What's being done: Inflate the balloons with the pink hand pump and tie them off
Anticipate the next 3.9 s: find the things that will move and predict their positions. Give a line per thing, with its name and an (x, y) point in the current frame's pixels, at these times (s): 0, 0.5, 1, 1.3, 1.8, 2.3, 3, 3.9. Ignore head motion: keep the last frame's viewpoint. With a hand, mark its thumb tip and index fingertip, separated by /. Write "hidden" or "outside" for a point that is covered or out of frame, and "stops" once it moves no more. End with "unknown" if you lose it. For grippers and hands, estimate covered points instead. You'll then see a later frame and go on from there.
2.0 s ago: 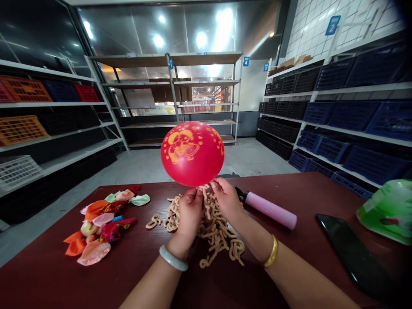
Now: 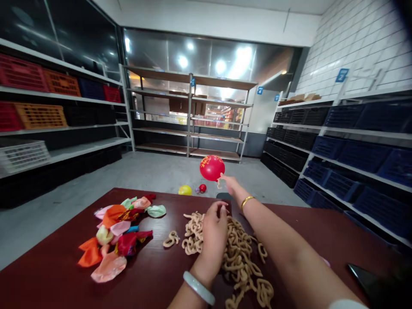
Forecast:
pale green balloon: (156, 211) (156, 211) (184, 195) (204, 185) (229, 193) (213, 198) (192, 204) (208, 204)
pink hand pump: (292, 242) (292, 242) (292, 242) (292, 242) (292, 242) (292, 242) (250, 225) (258, 224)
left hand: (224, 206)/(227, 205) (209, 203)/(212, 198) (208, 200)/(201, 192) (208, 197)/(191, 190) (234, 208)/(233, 215) (215, 197)/(217, 196) (202, 195)/(207, 195) (227, 201)/(229, 202)

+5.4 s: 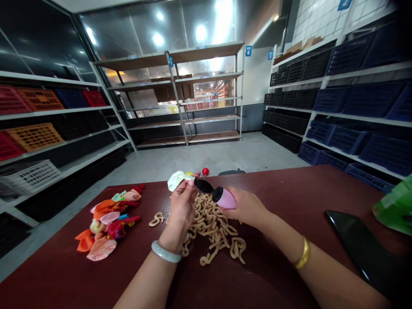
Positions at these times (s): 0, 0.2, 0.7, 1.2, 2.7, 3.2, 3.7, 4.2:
pale green balloon: (176, 180) (179, 183) (178, 179) (181, 190) (153, 178) (155, 182) (149, 177) (147, 178)
pink hand pump: (225, 198) (226, 198) (226, 198) (226, 199) (212, 201) (211, 206) (208, 208) (215, 210)
left hand: (194, 181)/(196, 178) (198, 183)/(200, 181) (192, 181)/(200, 175) (198, 183)/(201, 182) (177, 178)/(177, 182) (181, 182)/(181, 186) (174, 179)/(173, 183) (172, 181)/(171, 185)
right hand: (221, 209)/(223, 191) (222, 208)/(225, 192) (222, 211)/(224, 195) (223, 211)/(227, 199) (222, 210)/(224, 195) (223, 212)/(225, 200) (218, 217)/(219, 198) (223, 220)/(226, 206)

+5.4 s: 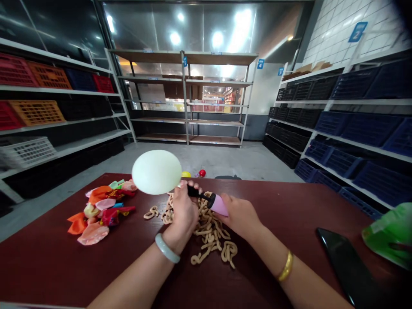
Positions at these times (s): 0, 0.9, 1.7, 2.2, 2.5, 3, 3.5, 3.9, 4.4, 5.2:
pale green balloon: (157, 172) (142, 171) (126, 170) (166, 170) (156, 163) (143, 169) (162, 163) (130, 169) (162, 169) (160, 164)
left hand: (189, 180)/(186, 185) (172, 176)/(173, 182) (161, 171)/(161, 176) (197, 183)/(196, 186) (188, 176)/(186, 181) (173, 174)/(176, 179) (189, 178)/(188, 181) (165, 173)/(166, 177) (198, 183)/(196, 187) (192, 182)/(190, 184)

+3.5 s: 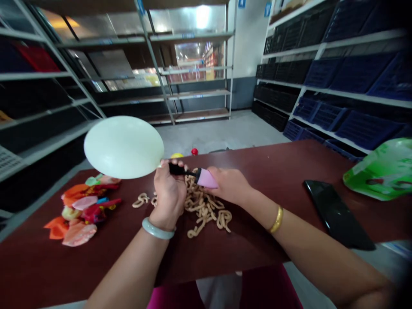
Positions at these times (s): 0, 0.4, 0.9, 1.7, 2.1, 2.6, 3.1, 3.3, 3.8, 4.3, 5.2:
pale green balloon: (124, 147) (87, 161) (128, 154) (124, 149) (98, 146) (96, 161) (100, 145) (67, 169) (121, 149) (87, 148) (111, 149)
left hand: (167, 158)/(167, 162) (138, 158)/(140, 162) (178, 162)/(177, 166) (171, 161)/(170, 165) (153, 157)/(156, 162) (153, 159)/(156, 164) (157, 157)/(158, 161) (131, 157)/(134, 160) (172, 161)/(173, 164) (148, 156)/(149, 161) (174, 161)/(174, 164)
right hand: (204, 188)/(209, 172) (213, 184)/(215, 172) (206, 188)/(209, 175) (207, 188)/(210, 176) (205, 188)/(207, 173) (207, 187)/(210, 174) (205, 188)/(207, 172) (208, 186)/(210, 172) (209, 186)/(213, 174) (208, 187)/(209, 172) (204, 188)/(208, 174)

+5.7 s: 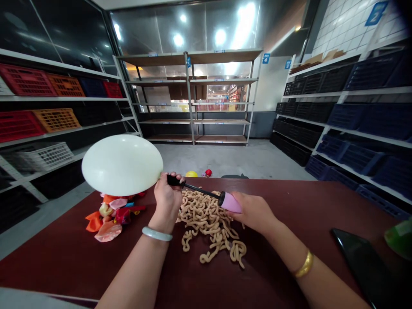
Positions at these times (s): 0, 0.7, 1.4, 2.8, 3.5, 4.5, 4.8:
pale green balloon: (122, 165) (156, 165) (158, 170) (161, 158) (162, 148) (187, 142) (169, 147)
pink hand pump: (230, 202) (225, 203) (226, 206) (234, 188) (254, 191) (273, 206) (273, 206)
left hand: (167, 170)/(167, 175) (197, 179)/(195, 183) (194, 182)/(195, 186) (210, 172)/(212, 174) (184, 167)/(186, 172) (205, 173)/(206, 175) (201, 170)/(201, 171)
right hand: (229, 212)/(231, 198) (223, 213)/(225, 198) (228, 213)/(230, 201) (229, 201)/(232, 186) (253, 201)/(256, 190) (203, 172)/(204, 180) (198, 173)/(200, 174)

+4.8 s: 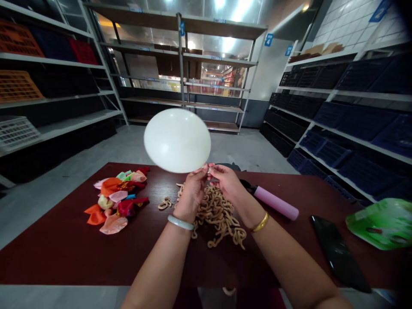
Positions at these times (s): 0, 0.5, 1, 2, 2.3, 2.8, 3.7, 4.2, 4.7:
pale green balloon: (177, 141) (136, 145) (157, 144) (193, 137) (195, 138) (204, 142) (200, 141) (217, 142) (214, 141)
beige balloon tie: hidden (202, 180) (204, 167) (192, 167) (194, 167) (187, 171) (199, 169) (211, 177) (213, 177)
left hand: (209, 166)/(209, 167) (177, 157)/(179, 162) (176, 160)/(177, 165) (195, 168)/(198, 168) (199, 168)/(198, 170) (203, 169)/(199, 171) (198, 164)/(198, 171) (212, 175)/(214, 178) (211, 176)/(213, 181)
right hand: (208, 169)/(207, 170) (203, 176)/(200, 175) (209, 159)/(208, 162) (200, 172)/(194, 170) (200, 171)/(198, 172) (194, 163)/(195, 169) (202, 169)/(203, 172) (215, 175)/(213, 176) (216, 176)/(216, 177)

